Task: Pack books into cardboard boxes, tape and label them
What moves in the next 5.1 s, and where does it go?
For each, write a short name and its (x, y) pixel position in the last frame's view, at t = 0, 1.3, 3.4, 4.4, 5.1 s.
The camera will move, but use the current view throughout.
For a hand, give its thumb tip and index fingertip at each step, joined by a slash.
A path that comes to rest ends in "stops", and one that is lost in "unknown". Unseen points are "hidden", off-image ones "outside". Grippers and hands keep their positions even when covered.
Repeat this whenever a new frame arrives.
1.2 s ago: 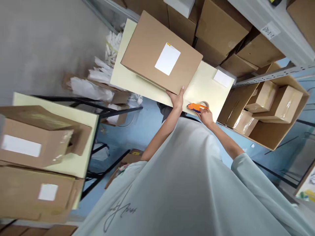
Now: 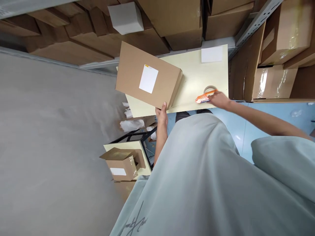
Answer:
brown cardboard box with white label: (149, 77) (153, 85) (148, 88) (153, 88) (142, 92)
orange tape dispenser: (207, 96) (178, 102) (177, 109) (199, 76) (176, 48)
left hand: (165, 102)/(161, 98) (132, 97)/(125, 93) (175, 83)/(175, 79) (185, 99)/(184, 91) (179, 85)/(176, 69)
right hand: (207, 100)/(210, 97) (184, 104)/(180, 102) (182, 111)/(180, 114) (196, 77)/(202, 80) (176, 52)/(185, 48)

